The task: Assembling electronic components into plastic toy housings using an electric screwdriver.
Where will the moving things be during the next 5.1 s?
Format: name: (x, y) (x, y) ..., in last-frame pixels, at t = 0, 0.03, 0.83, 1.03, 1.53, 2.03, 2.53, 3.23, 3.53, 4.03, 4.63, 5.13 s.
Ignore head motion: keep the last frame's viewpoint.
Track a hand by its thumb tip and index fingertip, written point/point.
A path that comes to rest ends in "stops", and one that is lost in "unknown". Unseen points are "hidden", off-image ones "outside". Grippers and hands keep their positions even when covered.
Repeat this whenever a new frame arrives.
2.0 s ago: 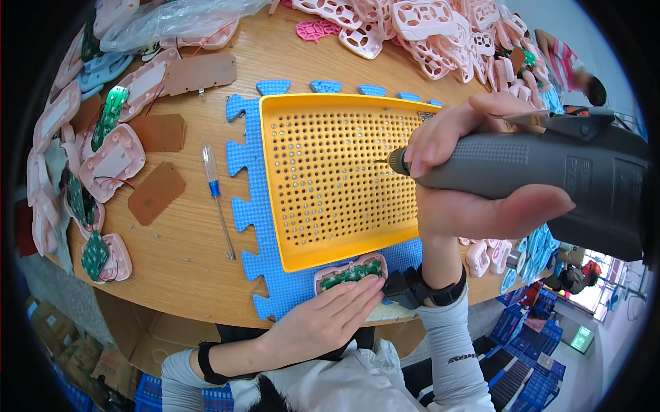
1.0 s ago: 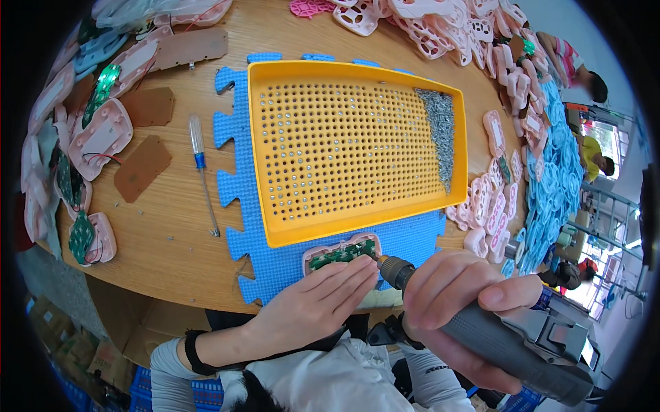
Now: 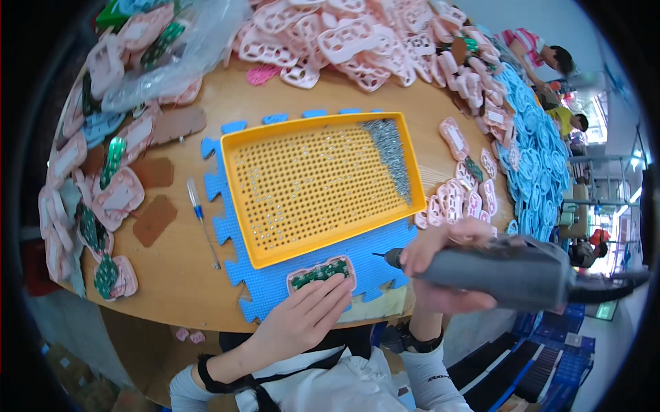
grey electric screwdriver: (485, 272) (485, 267) (502, 219) stops
pink back housing with green circuit board: (321, 277) (321, 276) (313, 282) (323, 294) stops
pale pink perforated front shell: hidden hidden hidden (396, 52) (438, 114) (452, 94) (466, 112) (384, 275) (355, 283) (343, 298) (332, 317) (368, 331)
hot pink button insert: (263, 74) (263, 74) (263, 74) (263, 74) (255, 76) (232, 85) (216, 178) (361, 309) (356, 294) (340, 303) (334, 316) (370, 328)
pale pink perforated front shell: hidden hidden hidden hidden (425, 110) (443, 83) (402, 107) stops
left hand: (326, 315)/(346, 292) (324, 315)/(344, 294) (309, 312)/(333, 294) (261, 292)/(277, 273) (252, 90)/(253, 70) (215, 95)/(219, 84) (196, 182)/(200, 161) (343, 311)/(335, 294) (338, 296)/(329, 286) (329, 299)/(319, 281) (318, 318)/(319, 305) (353, 339)/(347, 312)
right hand: (493, 328)/(459, 227) (489, 318)/(455, 220) (388, 76)/(388, 47) (406, 68)/(406, 45) (455, 120)/(443, 114) (463, 109)/(455, 106) (469, 123)/(467, 118) (395, 292)/(429, 270) (360, 302)/(401, 267) (360, 296)/(388, 276) (352, 342)/(371, 290) (372, 375)/(371, 301)

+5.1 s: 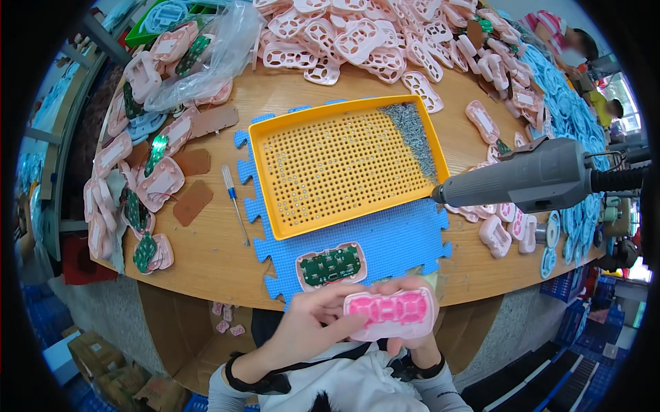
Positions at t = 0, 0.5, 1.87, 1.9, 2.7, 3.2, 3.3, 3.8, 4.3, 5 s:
pink back housing with green circuit board: (331, 266) (325, 272) (369, 295) (368, 295) (361, 297) (361, 293) (361, 293) (357, 292) (359, 294) (350, 272)
pale pink perforated front shell: (389, 313) (406, 290) (373, 303) (372, 304) (367, 305) (367, 301) (367, 301) (363, 299) (365, 302) (353, 278)
hot pink button insert: (388, 308) (405, 284) hidden hidden hidden hidden hidden hidden hidden hidden
left hand: (371, 319)/(370, 293) (329, 304)/(306, 255) (367, 343)/(356, 269) (366, 343)/(355, 269) (356, 341)/(348, 269) (356, 335)/(348, 265) (356, 335)/(350, 265) (349, 329)/(347, 264) (348, 332)/(347, 265) (357, 296)/(337, 236)
right hand: (387, 361)/(394, 281) (405, 334)/(413, 250) (345, 319)/(362, 256) (345, 319)/(361, 257) (342, 323)/(351, 259) (343, 314)/(353, 254) (344, 314)/(354, 254) (340, 312)/(344, 254) (339, 316)/(346, 255) (335, 282)/(353, 231)

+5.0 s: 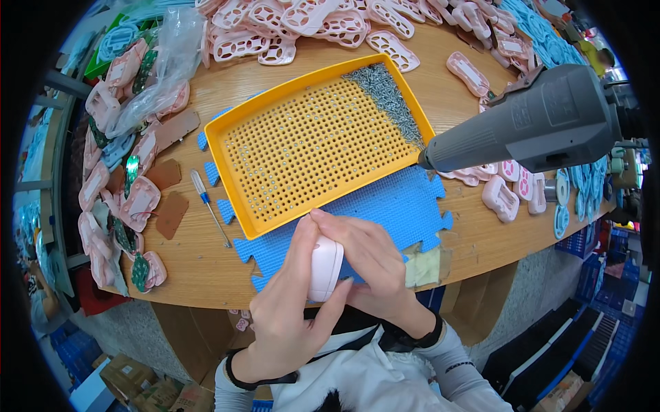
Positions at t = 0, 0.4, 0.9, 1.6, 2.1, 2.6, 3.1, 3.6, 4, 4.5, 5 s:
pink back housing with green circuit board: (319, 270) (308, 270) (264, 268) (295, 337) (306, 314) (317, 340) (323, 293) (307, 311) (325, 339) (293, 258) (314, 275)
pale pink perforated front shell: (334, 271) (322, 274) (274, 280) (303, 348) (314, 324) (324, 348) (330, 302) (316, 317) (334, 344) (295, 267) (316, 282)
hot pink button insert: hidden hidden (277, 281) hidden hidden hidden hidden hidden hidden (298, 265) (316, 278)
left hand: (343, 290)/(307, 229) (330, 267)/(302, 228) (240, 270)/(251, 241) (275, 404)/(259, 335) (332, 331)/(293, 298) (339, 346)/(308, 325) (336, 341)/(312, 277) (351, 330)/(317, 281) (364, 351)/(323, 313) (261, 253)/(270, 222) (283, 287)/(284, 241)
right hand: (320, 276)/(324, 220) (312, 270)/(316, 225) (319, 281)/(327, 211) (370, 317)/(306, 289) (353, 311)/(320, 264) (372, 330)/(316, 309) (388, 280)/(332, 255) (317, 321)/(297, 281) (330, 355)/(304, 316) (336, 268)/(318, 233) (351, 269)/(329, 239)

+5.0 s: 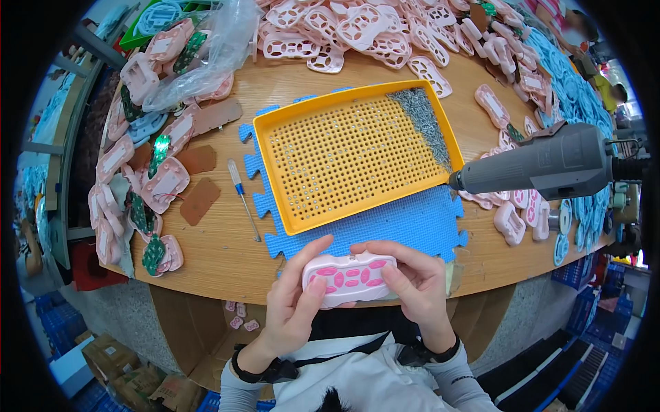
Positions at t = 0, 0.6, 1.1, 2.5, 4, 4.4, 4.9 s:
grey electric screwdriver: (537, 166) (537, 166) (537, 166) (523, 125) (493, 243) (474, 247) (437, 254)
pink back housing with green circuit board: (349, 274) (358, 271) (363, 264) (371, 238) stops
pale pink perforated front shell: (350, 281) (359, 279) (364, 273) hidden hidden hidden hidden
hot pink button insert: (350, 277) (359, 279) (365, 273) hidden hidden hidden hidden
left hand: (318, 282)/(321, 239) (339, 292)/(341, 247) (342, 290)/(345, 236) (380, 272)/(400, 246) (378, 280)/(397, 252) (378, 280)/(397, 256) (378, 285)/(395, 259)
right hand: (383, 271)/(365, 242) (393, 272)/(377, 244) (398, 266)/(386, 233) (588, 185)/(494, 65) (515, 343)/(475, 208) (471, 338)/(439, 213) (404, 280)/(408, 223)

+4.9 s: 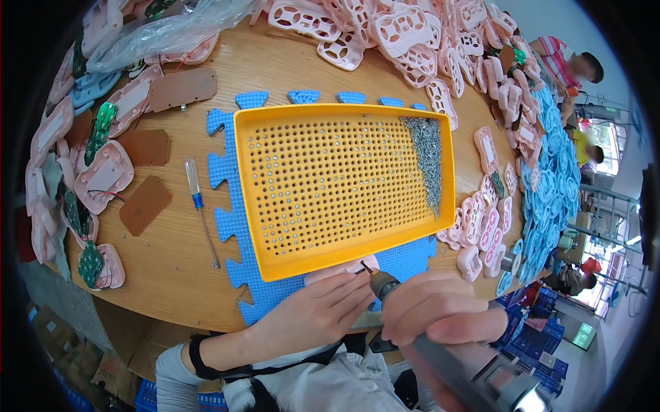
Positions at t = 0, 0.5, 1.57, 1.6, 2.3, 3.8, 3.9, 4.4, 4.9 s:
grey electric screwdriver: (459, 355) (488, 333) (526, 194) (525, 192) (463, 370) (502, 231) (500, 229) (517, 251) (437, 399)
pink back housing with green circuit board: (340, 271) (340, 267) (344, 271) (344, 271) (346, 272) (346, 272) (346, 272) (355, 277) (347, 276)
left hand: (345, 316)/(365, 293) (345, 312)/(368, 288) (350, 308)/(374, 285) (350, 309)/(374, 285) (352, 317)/(377, 287) (354, 310)/(366, 286) (355, 310)/(365, 287) (343, 307)/(359, 281) (332, 306)/(348, 266)
right hand: (424, 373)/(439, 324) (426, 339)/(430, 315) (554, 261)/(502, 127) (555, 256)/(501, 126) (419, 382)/(428, 363) (530, 322)/(477, 151) (526, 322)/(473, 147) (552, 336)/(526, 186) outside/(416, 401)

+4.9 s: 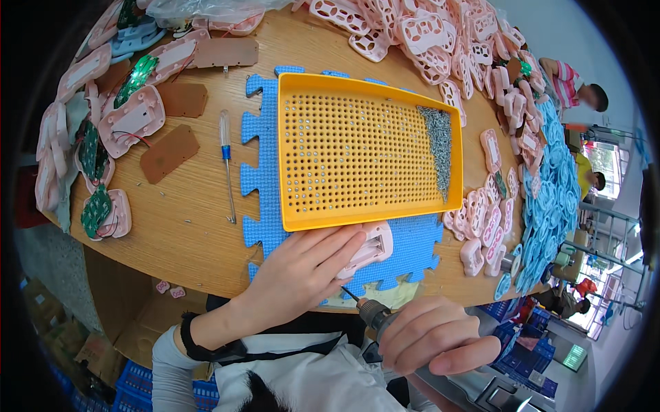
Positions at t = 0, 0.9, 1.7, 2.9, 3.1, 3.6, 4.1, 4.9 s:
grey electric screwdriver: (454, 366) (447, 366) (506, 164) (506, 327) (500, 328) (535, 301) (532, 232) (532, 232)
pink back housing with green circuit board: (359, 248) (362, 252) (361, 252) (362, 244) (361, 244) (358, 250) (352, 289) (352, 292)
left hand: (341, 281)/(362, 237) (342, 283)/(367, 239) (343, 280)/(362, 240) (349, 274)/(377, 240) (348, 273)/(376, 241) (350, 280)/(375, 246) (348, 307)/(354, 276) (319, 305)/(329, 258)
right hand: (426, 378)/(436, 360) (411, 374)/(408, 359) (540, 258)/(462, 92) (494, 381)/(490, 297) (477, 328)/(468, 294) (535, 347)/(497, 257) (482, 315)/(512, 295) (379, 301)/(383, 260)

